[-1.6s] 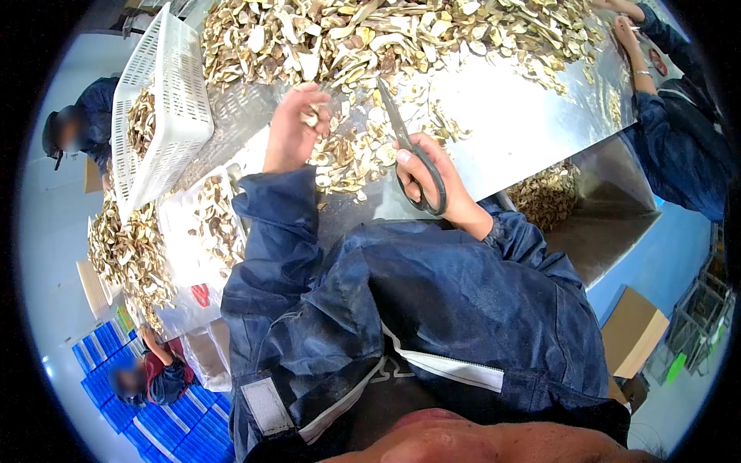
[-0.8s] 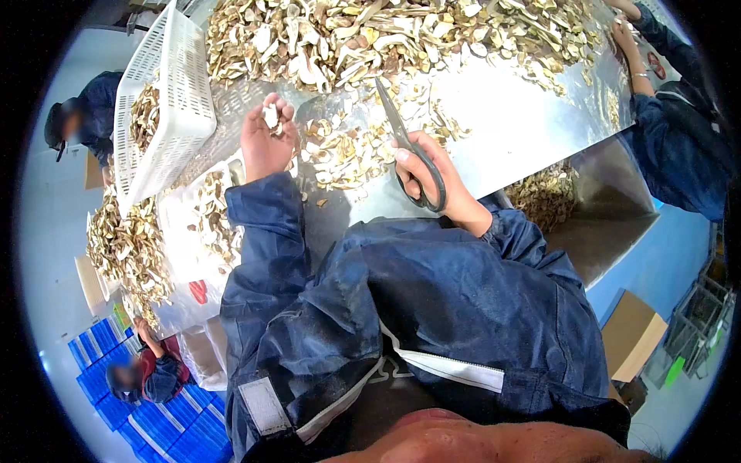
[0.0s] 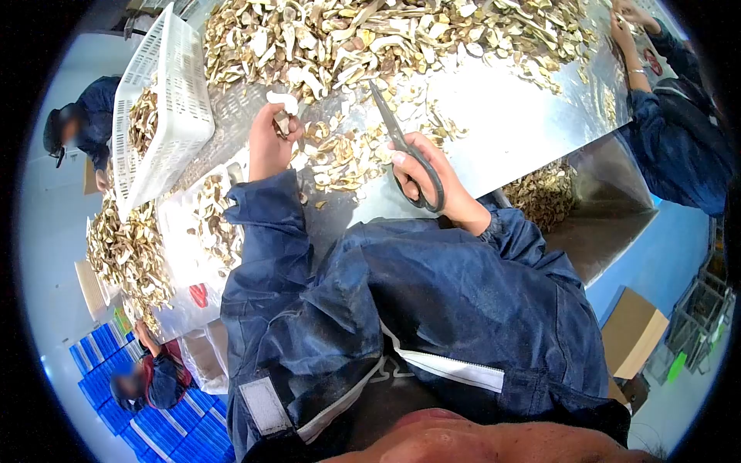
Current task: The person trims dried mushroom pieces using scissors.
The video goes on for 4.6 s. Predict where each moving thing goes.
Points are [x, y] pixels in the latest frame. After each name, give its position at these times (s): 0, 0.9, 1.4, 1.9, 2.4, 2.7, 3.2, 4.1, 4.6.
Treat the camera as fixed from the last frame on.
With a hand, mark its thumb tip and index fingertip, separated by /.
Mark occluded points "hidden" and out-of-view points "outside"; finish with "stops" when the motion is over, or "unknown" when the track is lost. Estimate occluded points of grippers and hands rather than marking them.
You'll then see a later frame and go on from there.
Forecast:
black scissors: [401, 144] [364, 167] [355, 164] [373, 142] stops
bunch of dried mushroom slices: [282, 111] [321, 147] [262, 191] hidden hidden hidden hidden hidden hidden
bunch of dried mushroom slices: hidden hidden hidden hidden [308, 83] [289, 114] [299, 98] [301, 100] [261, 127]
left hand: [278, 103]/[286, 102] [305, 131]/[299, 136] [244, 186]/[247, 177] [205, 197]/[193, 191] [316, 87]/[304, 73] [283, 106]/[279, 96] [309, 102]/[296, 102] [303, 101]/[295, 100] [243, 104]/[261, 102]
right hand: [395, 155]/[392, 153] [351, 179]/[362, 163] [349, 172]/[356, 173] [371, 147]/[367, 150] [378, 152]/[371, 150] stops

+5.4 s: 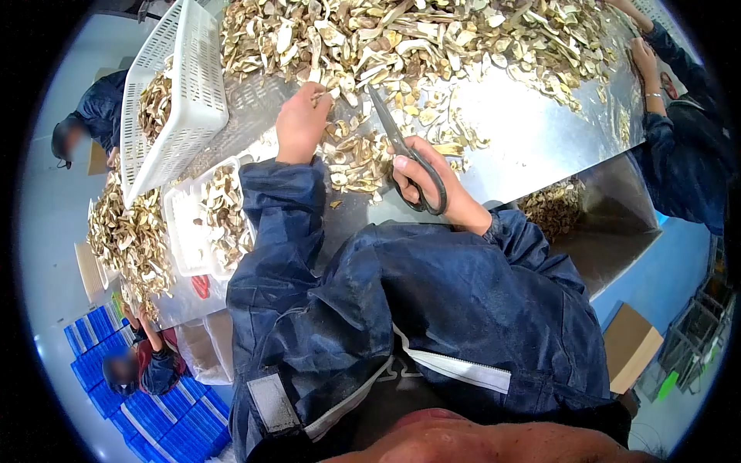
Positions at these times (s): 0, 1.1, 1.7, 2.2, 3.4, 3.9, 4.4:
white dried mushroom slice: hidden hidden hidden hidden [342, 92] [327, 104] [325, 125]
left hand: [328, 97]/[320, 93] [225, 165]/[217, 160] [313, 124]/[306, 120] [304, 127]/[298, 125] [354, 96]/[336, 89] [333, 115]/[330, 107] [320, 126]/[322, 124]

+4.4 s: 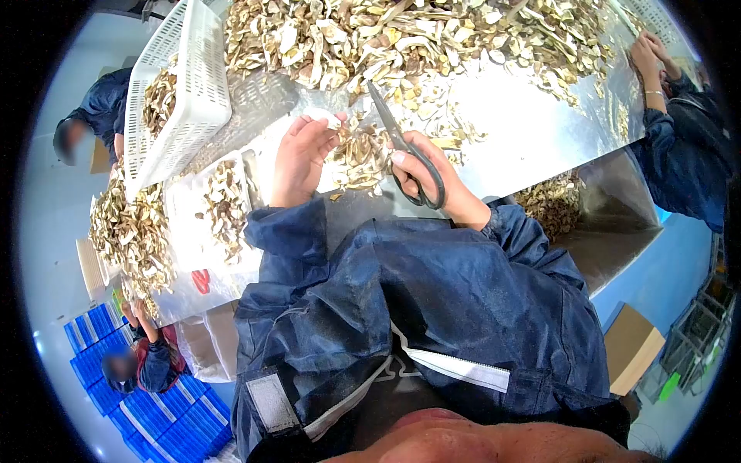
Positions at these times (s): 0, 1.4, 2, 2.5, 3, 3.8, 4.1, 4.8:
black scissors: [399, 142] [408, 141] [415, 135] [414, 136] [414, 136] [414, 135] [413, 135] [399, 131]
small dried mushroom piece: hidden hidden [330, 119] [332, 111] [335, 113] [326, 108] [338, 118] [372, 150]
left hand: [320, 118]/[323, 117] [319, 106]/[328, 105] [335, 106]/[342, 98] [322, 112]/[342, 95] [325, 111]/[339, 96] [346, 107]/[339, 105] [339, 120]/[339, 116] [369, 152]/[370, 152]
right hand: [396, 154]/[392, 155] [398, 149]/[398, 153] [413, 143]/[405, 144] [412, 145]/[403, 144] unknown

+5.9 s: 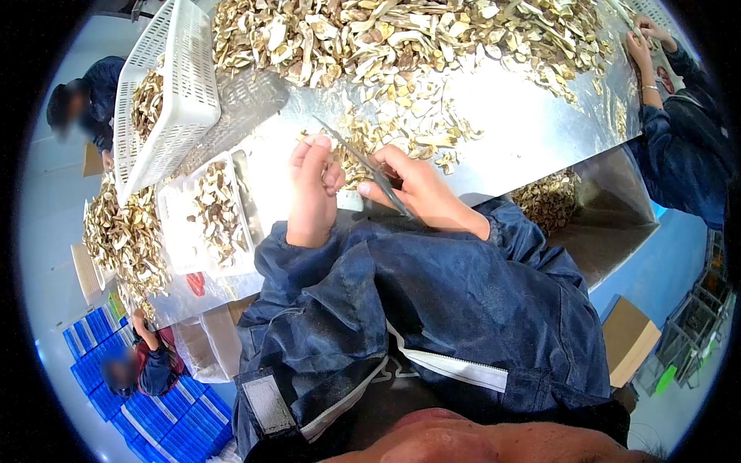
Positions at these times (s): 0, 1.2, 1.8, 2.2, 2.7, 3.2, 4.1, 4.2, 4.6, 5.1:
black scissors: [373, 171] [400, 133] [399, 136] [373, 158] [365, 174] [376, 159] [387, 142] [386, 143] [363, 168] [370, 167]
small dried mushroom piece: [323, 141] [293, 111] hidden hidden hidden hidden hidden hidden hidden hidden
small pale dried mushroom slice: hidden hidden [312, 96] [312, 117] [309, 134] hidden hidden hidden hidden hidden
thin dried mushroom piece: hidden hidden hidden hidden hidden hidden [279, 84] [284, 92] [305, 132] [302, 147]
left hand: [322, 140]/[326, 146] [289, 82]/[303, 81] [313, 102]/[309, 105] [309, 124]/[306, 122] [323, 142]/[315, 142] [203, 190]/[201, 182] [291, 85]/[283, 85] [294, 98]/[289, 104] [300, 136]/[305, 135] [298, 148]/[301, 145]
right hand: [362, 188]/[375, 169] [396, 144]/[391, 142] [394, 147]/[391, 144] [365, 178]/[380, 160] [358, 190]/[374, 172] [364, 169]/[374, 169] [384, 156]/[379, 153] [382, 158]/[378, 154] [355, 187]/[366, 169] [360, 183]/[370, 173]

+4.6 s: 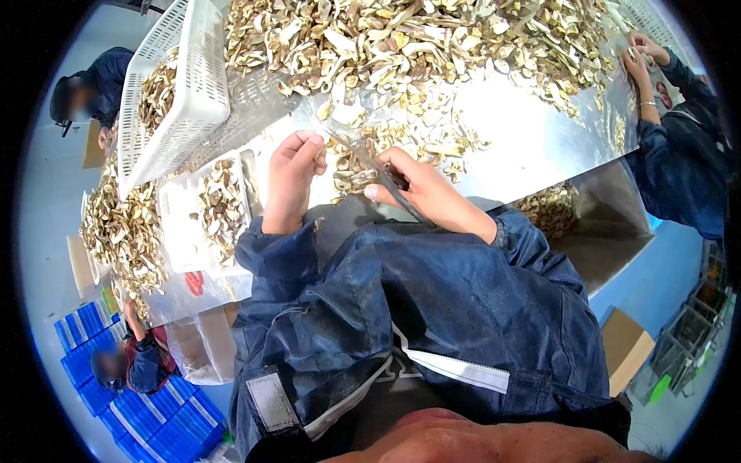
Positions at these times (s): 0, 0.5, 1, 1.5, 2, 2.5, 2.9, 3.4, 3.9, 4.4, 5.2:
black scissors: [377, 172] [384, 172] [403, 150] [405, 148] [404, 151] [385, 170] [382, 176] [385, 173] [411, 150] [417, 147] [404, 161]
thin dried mushroom piece: [321, 134] [316, 149] hidden hidden hidden hidden hidden hidden hidden hidden hidden
broad white dried mushroom slice: hidden hidden [347, 114] [349, 114] [332, 123] [332, 149] [337, 152] [327, 163] hidden hidden hidden
long white dried mushroom slice: hidden hidden hidden hidden hidden hidden hidden hidden hidden [338, 98] [326, 125]
left hand: [316, 138]/[320, 137] [313, 150]/[316, 147] [326, 111]/[316, 112] [347, 109]/[345, 105] [324, 125]/[321, 129] [326, 143]/[326, 133] [330, 142]/[332, 139] [320, 152]/[330, 151] [228, 170]/[223, 163] [343, 111]/[332, 106] [319, 140]/[320, 134]
right hand: [369, 190]/[380, 173] [374, 187]/[383, 178] [400, 161]/[395, 159] [403, 159]/[396, 158] [400, 164]/[397, 160] [375, 198]/[386, 170] [376, 197]/[388, 175] [378, 191]/[390, 176] [402, 160]/[404, 158] [408, 161]/[409, 157] [396, 172]/[398, 168]

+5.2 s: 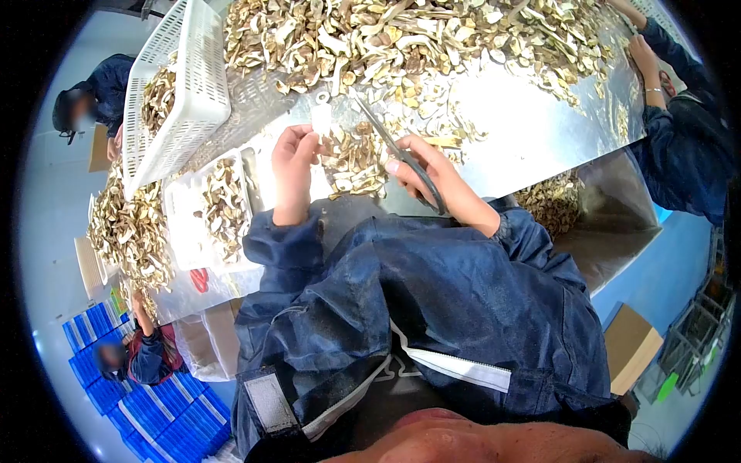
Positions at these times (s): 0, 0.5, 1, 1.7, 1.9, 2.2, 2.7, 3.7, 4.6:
black scissors: [397, 153] [388, 165] [380, 170] [381, 170] [396, 141] [400, 141] [395, 147] [403, 142] [411, 149]
long white dried mushroom slice: [321, 120] [330, 126] [325, 139] [329, 152] [310, 127] hidden hidden hidden hidden
narrow dried mushroom slice: hidden hidden hidden hidden hidden [314, 83] [326, 107] hidden hidden
left hand: [314, 135]/[316, 129] [329, 146]/[325, 138] [323, 140]/[317, 132] [329, 140]/[339, 141] [300, 114]/[317, 105] [329, 78]/[324, 82] [325, 110]/[334, 109] [223, 185]/[209, 177] [335, 87]/[334, 83]
right hand: [388, 163]/[392, 160] [374, 178]/[385, 171] [370, 187]/[384, 173] [374, 183]/[386, 170] [386, 153]/[391, 154] [391, 152]/[392, 152] [388, 158]/[390, 157] [393, 155]/[398, 157] [403, 159]/[400, 156]

